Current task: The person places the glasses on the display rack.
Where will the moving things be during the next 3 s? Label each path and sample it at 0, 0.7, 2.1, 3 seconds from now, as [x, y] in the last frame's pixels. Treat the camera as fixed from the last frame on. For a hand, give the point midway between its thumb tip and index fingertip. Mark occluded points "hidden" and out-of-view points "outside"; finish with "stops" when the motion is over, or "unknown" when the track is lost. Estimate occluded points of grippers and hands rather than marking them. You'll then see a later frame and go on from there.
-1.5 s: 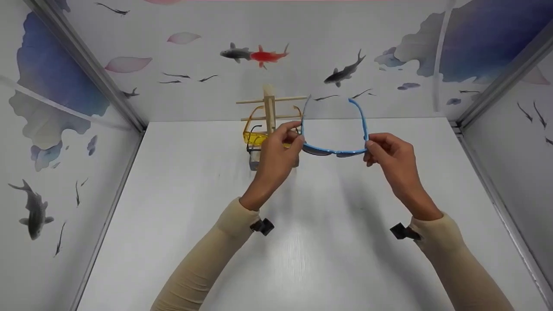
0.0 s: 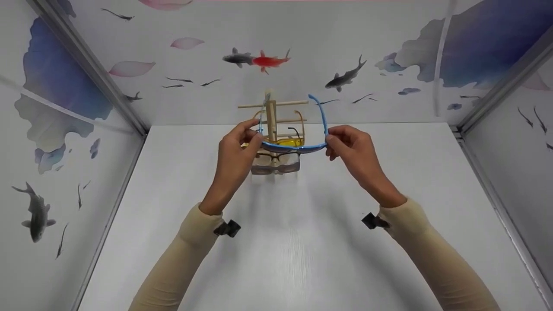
blue-framed sunglasses: [293, 147] [279, 142] [274, 125] [274, 126]
left hand: [265, 129] [251, 124] [247, 112] [245, 116]
right hand: [329, 138] [314, 134] [307, 116] [314, 122]

